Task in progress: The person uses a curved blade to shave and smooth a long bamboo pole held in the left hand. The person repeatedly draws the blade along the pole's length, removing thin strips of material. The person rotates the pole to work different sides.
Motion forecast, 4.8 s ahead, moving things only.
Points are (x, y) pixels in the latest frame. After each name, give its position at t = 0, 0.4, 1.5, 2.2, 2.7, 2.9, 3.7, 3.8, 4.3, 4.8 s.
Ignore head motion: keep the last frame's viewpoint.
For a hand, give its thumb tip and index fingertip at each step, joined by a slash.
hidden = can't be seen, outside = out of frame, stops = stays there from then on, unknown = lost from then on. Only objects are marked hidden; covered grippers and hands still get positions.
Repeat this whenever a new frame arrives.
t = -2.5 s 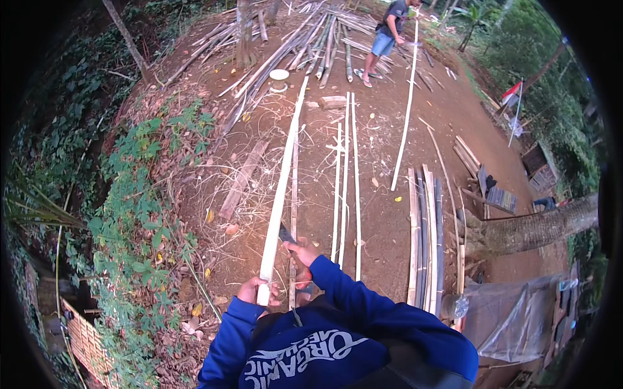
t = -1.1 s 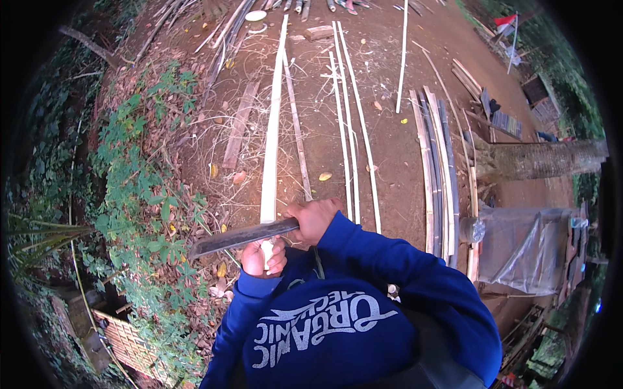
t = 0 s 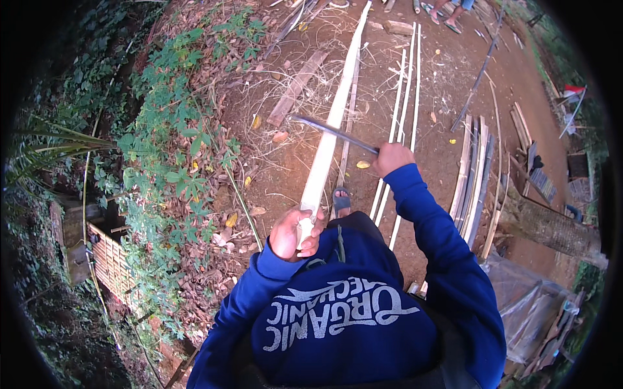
long pale bamboo strip: (331, 131) (353, 120) (370, 136) (370, 130) (367, 131) (361, 133) (353, 141) (353, 144) (343, 157) (357, 155)
machete with wooden handle: (343, 136) (298, 198) (319, 211) (342, 163) (334, 169) (318, 198) (333, 171) (329, 205) (343, 151) (346, 181)
left hand: (306, 211)/(323, 217) (346, 224)/(346, 221) (364, 230)/(361, 231) (363, 221)/(360, 217) (347, 220)/(354, 222) (340, 217)/(349, 220) (325, 239)/(334, 238) (326, 245)/(334, 243) (321, 246)/(329, 243) (339, 266)/(345, 264)
right hand: (378, 159)/(381, 155) (353, 205)/(359, 193) (371, 214)/(375, 208) (382, 191)/(379, 184) (380, 184)/(381, 177) (370, 202)/(371, 194) (366, 183)/(377, 184) (366, 194)/(378, 190) (373, 167)/(380, 163) (384, 175)/(389, 172)

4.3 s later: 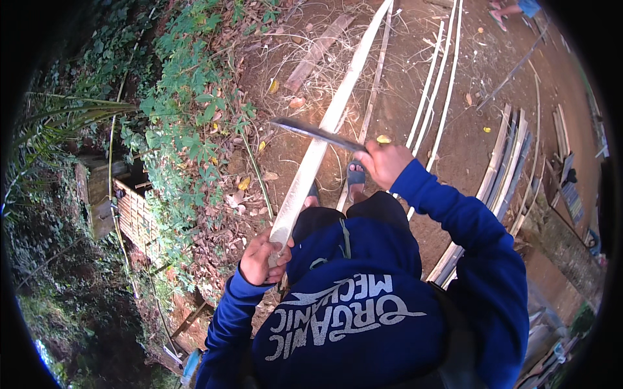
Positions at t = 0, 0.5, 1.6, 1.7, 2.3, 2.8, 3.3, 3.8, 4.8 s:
long pale bamboo strip: (317, 148) (338, 144) (335, 147) (335, 157) (340, 158) (348, 155) (355, 156) (345, 150) (341, 153)
machete with wooden handle: (327, 137) (323, 173) (375, 106) (353, 143) (373, 96) (376, 90) (329, 197) (332, 174) (343, 133)
left hand: (277, 245)/(289, 242) (291, 270)/(302, 266) (282, 290)/(292, 286) (284, 289)/(293, 284) (283, 299)/(293, 295) (293, 295)/(302, 291) (306, 303)/(316, 297) (293, 297)/(304, 290) (286, 310)/(296, 304)
right hand: (360, 159)/(372, 154) (369, 171)/(380, 166) (402, 121)/(413, 121) (386, 155)/(397, 149) (399, 105)/(411, 105) (400, 103)/(411, 104) (374, 199)/(389, 186) (374, 184)/(386, 172) (380, 140)/(390, 133)

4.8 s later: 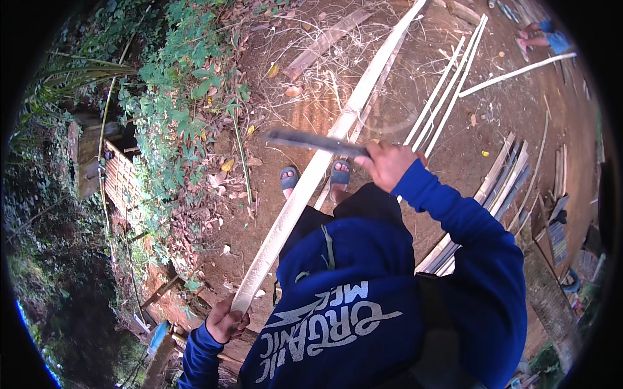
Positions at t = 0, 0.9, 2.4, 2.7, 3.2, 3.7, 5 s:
long pale bamboo strip: (318, 163) (319, 165) (303, 165) (308, 177) (321, 177) (323, 179) (324, 186)
machete with wooden handle: (324, 143) (381, 78) (295, 183) (328, 154) (308, 198) (355, 142) (361, 135)
left hand: (238, 315)/(249, 310) (228, 325)/(239, 318) (280, 198)/(282, 204) (282, 221)/(284, 229) (282, 245)/(284, 253) (273, 275)/(271, 281) (265, 295)/(264, 302)
right hand: (362, 159)/(377, 151) (402, 94)/(415, 107) (313, 199)/(324, 194) (350, 170)/(368, 164) (339, 205)/(355, 194) (375, 158)/(389, 166) (376, 167)/(390, 163)

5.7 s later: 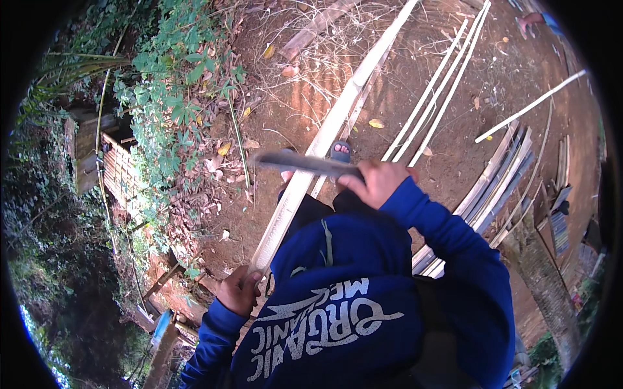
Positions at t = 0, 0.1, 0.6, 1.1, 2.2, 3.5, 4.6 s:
long pale bamboo strip: (316, 152) (320, 156) (321, 160) (321, 152) (320, 169) (298, 176) (307, 173)
machete with wooden handle: (313, 165) (306, 167) (350, 108) (326, 160) (336, 152) (313, 129) (318, 142)
left hand: (259, 273)/(256, 278) (261, 279)/(256, 286) (260, 285)/(254, 291) (255, 282)/(254, 289) (259, 301)/(247, 309) (228, 314)/(212, 286) (293, 207)/(292, 219)
right hand: (347, 180)/(367, 172) (341, 175)/(362, 170) (372, 134)/(390, 140) (370, 145)/(386, 142) (373, 151)/(395, 154) (337, 142)/(327, 162) (342, 168)/(363, 168)

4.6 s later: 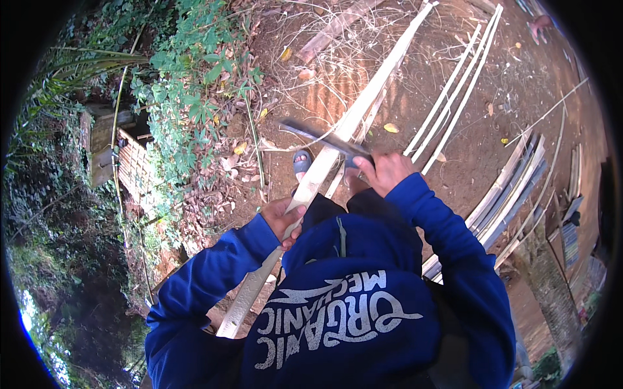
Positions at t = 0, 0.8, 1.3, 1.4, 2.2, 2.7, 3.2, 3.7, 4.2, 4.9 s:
long pale bamboo strip: (319, 170) (317, 178) (324, 180) (321, 180) (330, 167) (337, 158) (337, 149) (329, 147) (328, 155) (329, 154)
machete with wooden handle: (331, 141) (325, 156) (350, 132) (350, 131) (326, 180) (370, 102) (335, 167) (337, 158) (367, 114) (316, 162)
left hand: (304, 202)/(303, 214) (288, 238)/(288, 247) (282, 259)/(284, 266) (281, 257)/(282, 265) (278, 264)/(281, 267) (275, 267)/(275, 271) (270, 266)/(271, 272) (253, 260)/(246, 269) (246, 274)/(240, 283) (248, 270)/(243, 281)
right hand: (353, 165)/(374, 168) (357, 176)/(372, 168) (370, 152)/(387, 149) (380, 157)/(392, 149) (383, 172)/(382, 164) (397, 138)/(398, 133) (392, 161)/(393, 155) (390, 163)/(391, 154) (395, 153)/(397, 142) (371, 170)/(371, 162)

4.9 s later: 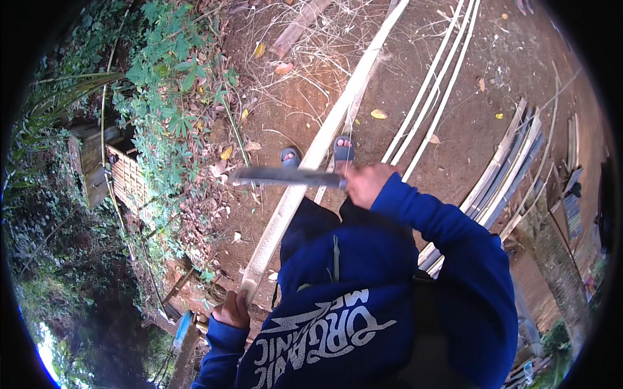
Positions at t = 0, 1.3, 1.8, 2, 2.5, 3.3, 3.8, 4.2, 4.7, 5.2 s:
long pale bamboo strip: (309, 165) (334, 203) (332, 194) (323, 200) (278, 204) (148, 196) (165, 189) (200, 164) (207, 108) (185, 42)
machete with wooden handle: (296, 177) (382, 84) (313, 203) (359, 142) (395, 97) (302, 56) (248, 57) (185, 128) (184, 156) (156, 97)
left hand: (242, 295)/(239, 305) (252, 327)/(242, 334) (264, 313)/(250, 316) (255, 318)/(242, 321) (206, 320)/(196, 318) (101, 345)/(80, 353) (161, 191)/(146, 188) (197, 181)/(191, 187) (196, 192)/(192, 205) (179, 168)/(178, 186)
right hand: (355, 179)/(355, 169) (411, 111)/(414, 105) (355, 215)/(373, 206) (381, 176)/(397, 178) (403, 129)/(411, 143) (256, 93)/(268, 102) (220, 116)/(231, 119) (226, 154)/(255, 145) (236, 151)/(271, 127) (203, 128)/(244, 100)

